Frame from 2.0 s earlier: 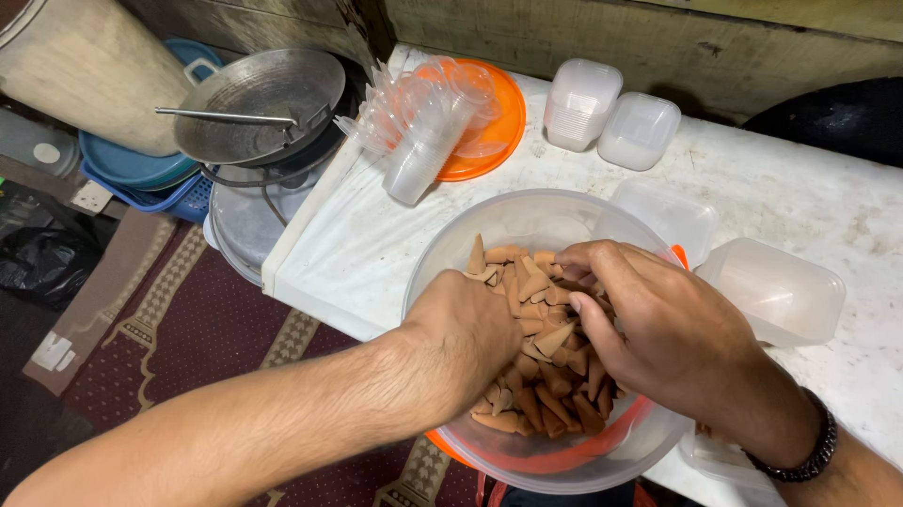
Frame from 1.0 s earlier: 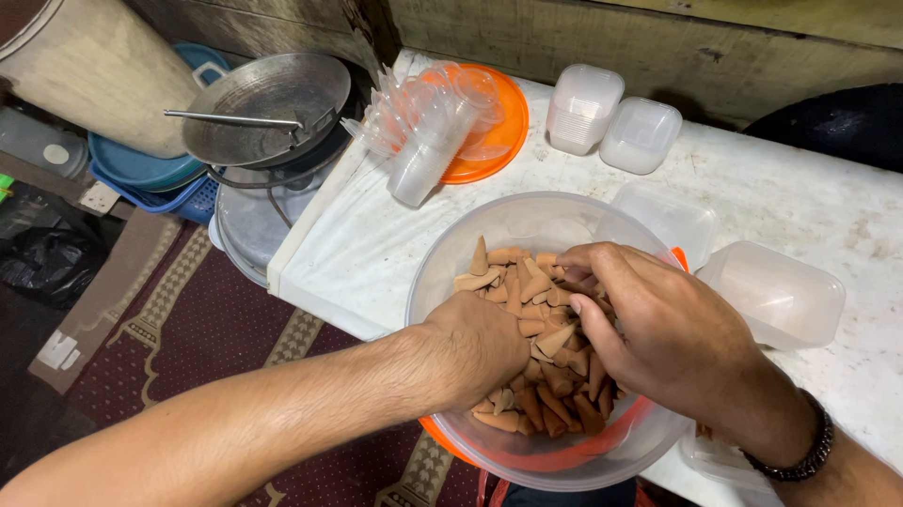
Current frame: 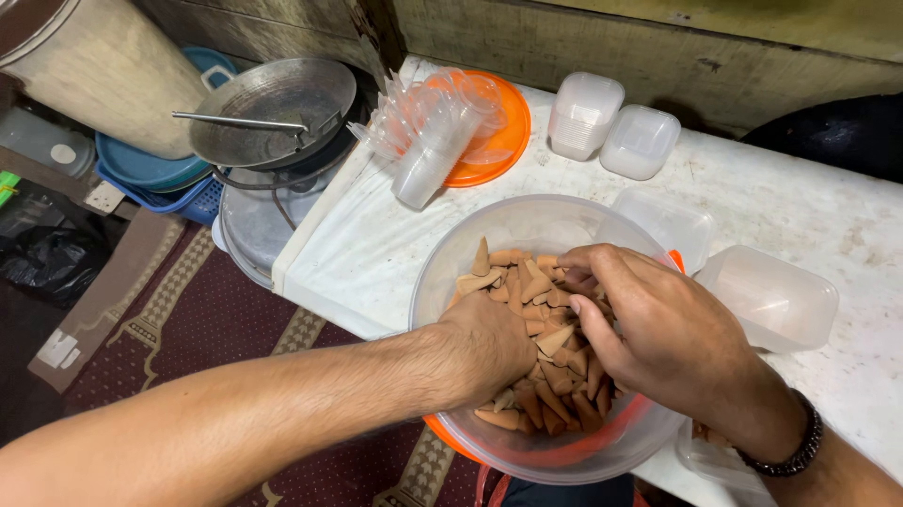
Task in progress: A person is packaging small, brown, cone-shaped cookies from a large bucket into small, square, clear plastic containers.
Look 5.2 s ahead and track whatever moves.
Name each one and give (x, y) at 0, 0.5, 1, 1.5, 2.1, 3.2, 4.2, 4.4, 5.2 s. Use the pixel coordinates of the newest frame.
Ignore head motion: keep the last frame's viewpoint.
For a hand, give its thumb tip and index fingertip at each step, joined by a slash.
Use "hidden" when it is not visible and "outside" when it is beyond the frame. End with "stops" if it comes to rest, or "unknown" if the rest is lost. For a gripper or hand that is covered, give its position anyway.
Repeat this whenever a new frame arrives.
left hand: (469, 382)/(485, 377) (467, 395)/(484, 377) (470, 376)/(488, 371) (490, 394)/(484, 377) (497, 393)/(497, 371) (539, 322)/(520, 317) (482, 374)/(490, 378) (476, 377)/(490, 372) (505, 323)/(498, 330)

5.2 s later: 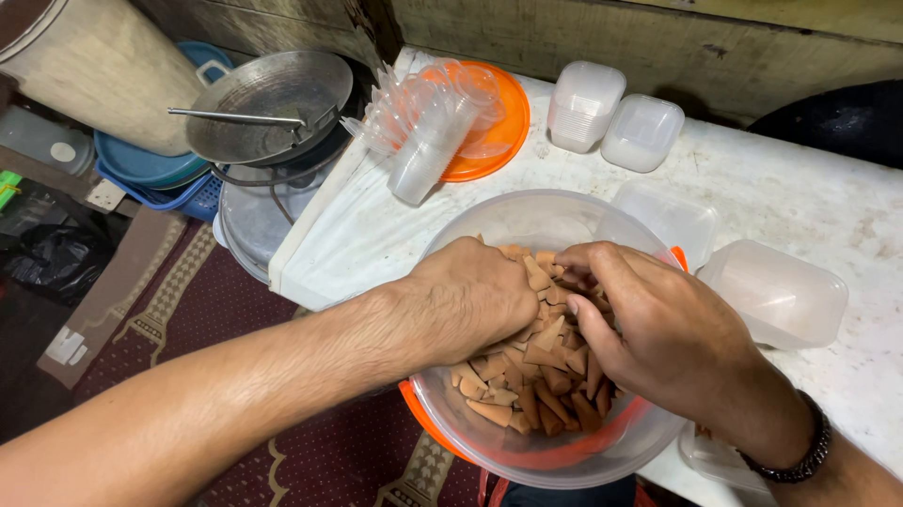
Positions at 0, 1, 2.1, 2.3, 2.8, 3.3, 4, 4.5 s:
brown cone-shaped cookie: hidden hidden (560, 263) (595, 279) outside (857, 487) (710, 459) (704, 455)
left hand: (497, 320)/(491, 327) (521, 337)/(528, 327) (516, 301)/(520, 303) (547, 302)/(558, 287) outside outside/(774, 414) (704, 466)/(713, 371) (708, 465)/(713, 371)
right hand: (576, 300)/(570, 268) (593, 283)/(567, 263) (587, 285)/(571, 264) (634, 271)/(610, 256) outside outside/(860, 476) (721, 457)/(720, 462) (713, 460)/(716, 461)

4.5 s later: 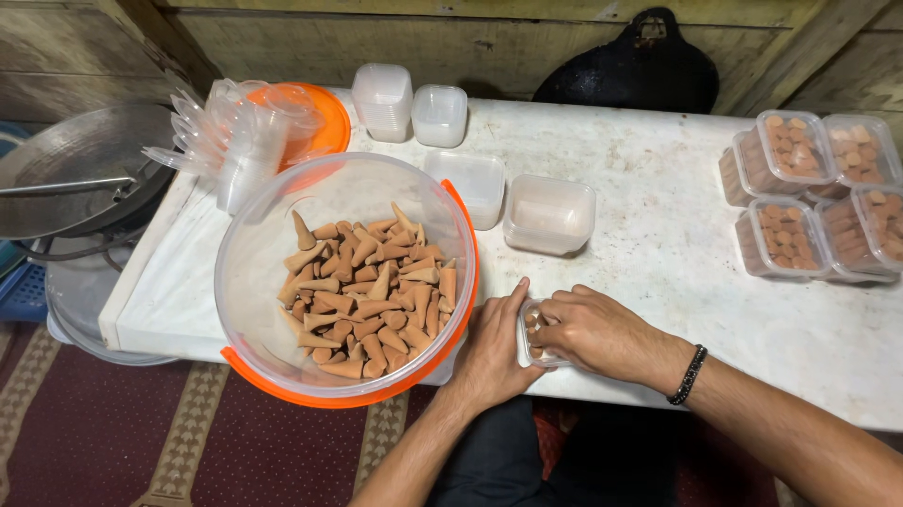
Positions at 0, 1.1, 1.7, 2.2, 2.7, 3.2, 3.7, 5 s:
brown cone-shaped cookie: hidden hidden hidden hidden hidden (461, 283) (614, 323) (554, 350)
left hand: (547, 360)/(524, 282) (366, 305)/(371, 284) (377, 253)/(381, 242) (389, 252)/(381, 241) (370, 252)/(361, 240) (460, 292)/(416, 279) (600, 336)/(570, 322) (537, 362)/(527, 287)
right hand: (542, 351)/(545, 352) (417, 237)/(403, 230) (396, 191)/(363, 175) (402, 188)/(375, 166) (388, 190)/(375, 162) (489, 294)/(491, 258) (637, 326)/(636, 319) (556, 351)/(559, 347)

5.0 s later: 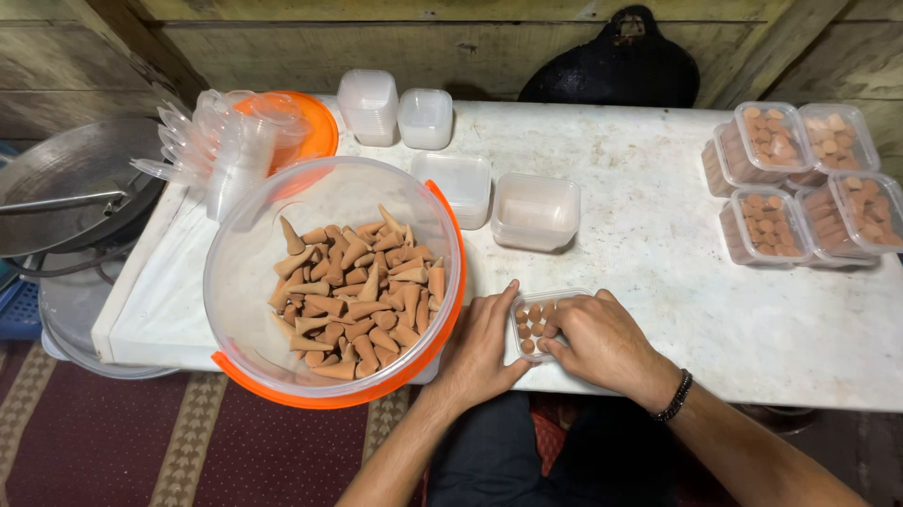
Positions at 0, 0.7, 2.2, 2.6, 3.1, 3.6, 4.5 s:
left hand: (528, 357)/(516, 282) (529, 359)/(515, 282) (527, 357)/(515, 284) (532, 360)/(517, 283) (536, 452)/(537, 377) (298, 247)/(304, 237) (356, 263)/(345, 241)
right hand: (546, 345)/(549, 341) (550, 342)/(552, 339) (563, 342)/(582, 363) (573, 345)/(584, 361) (583, 318)/(538, 323) (387, 230)/(363, 232) (379, 228)/(345, 227)

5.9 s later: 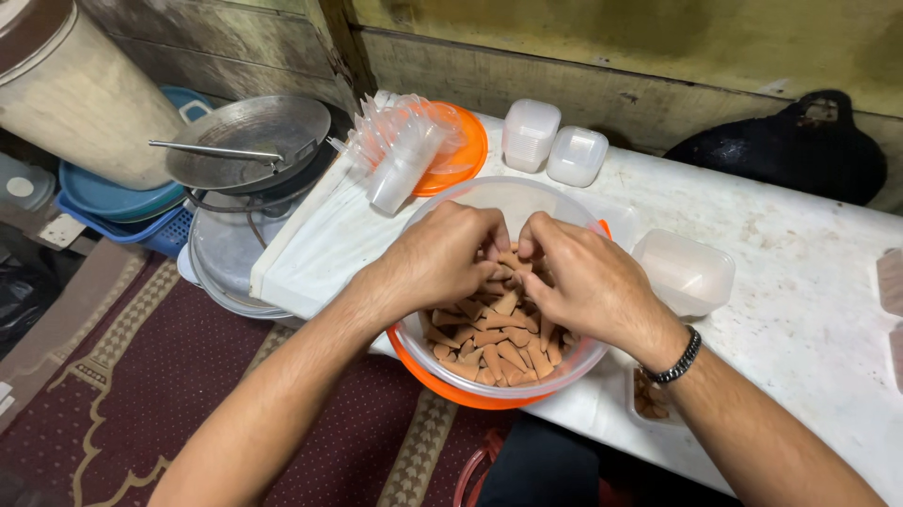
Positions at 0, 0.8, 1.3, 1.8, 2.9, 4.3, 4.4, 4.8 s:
brown cone-shaped cookie: (514, 262) (773, 367) (691, 414) (676, 400) (679, 392) (692, 410) (697, 414) hidden
left hand: (496, 267)/(492, 255) (747, 482)/(759, 426) (659, 440)/(665, 342) (652, 425)/(666, 339) (665, 422)/(660, 341) (650, 423)/(657, 343) (645, 425)/(656, 344) (657, 484)/(670, 388)
right hand: (530, 276)/(530, 255) (787, 376)/(784, 361) (704, 418)/(707, 422) (683, 418)/(686, 419) (671, 415)/(678, 418) (703, 415)/(699, 401) (704, 410)/(697, 397) (680, 357)/(676, 336)

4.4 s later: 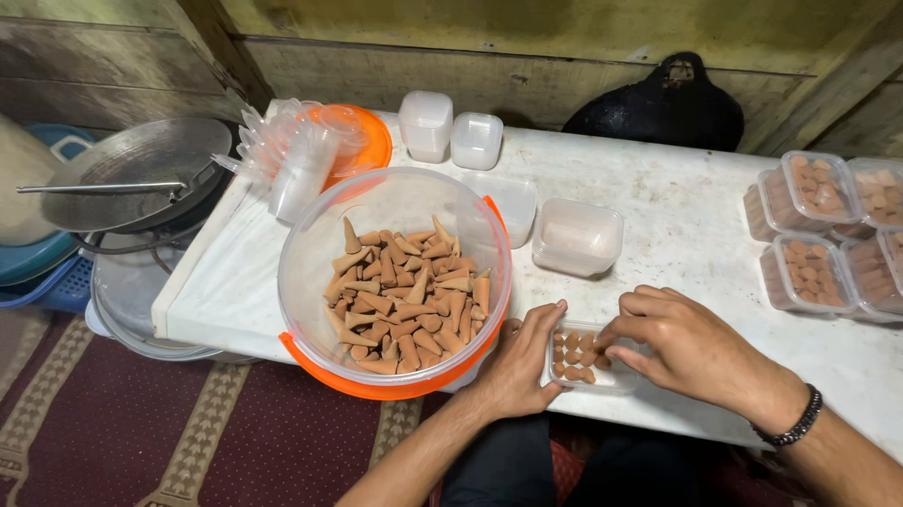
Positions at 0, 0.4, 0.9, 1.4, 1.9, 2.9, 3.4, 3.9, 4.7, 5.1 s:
brown cone-shaped cookie: hidden hidden hidden hidden hidden hidden hidden (628, 324) (624, 379) (605, 379)
left hand: (566, 382)/(562, 304) (572, 433)/(567, 342) (356, 280)/(372, 265) (362, 252)/(372, 248) (333, 307)/(344, 299) (340, 299)/(356, 291) (355, 304)/(369, 283) (625, 354)/(596, 335) (580, 405)/(579, 307) (574, 390)/(577, 305)
right hand: (607, 356)/(601, 346) (550, 310)/(545, 291) (419, 243)/(402, 233) (424, 268)/(421, 264) (426, 270)/(422, 269) (428, 272)/(423, 271) (412, 292)/(407, 278) (626, 333)/(621, 301) (628, 377)/(629, 387) (604, 379)/(613, 379)

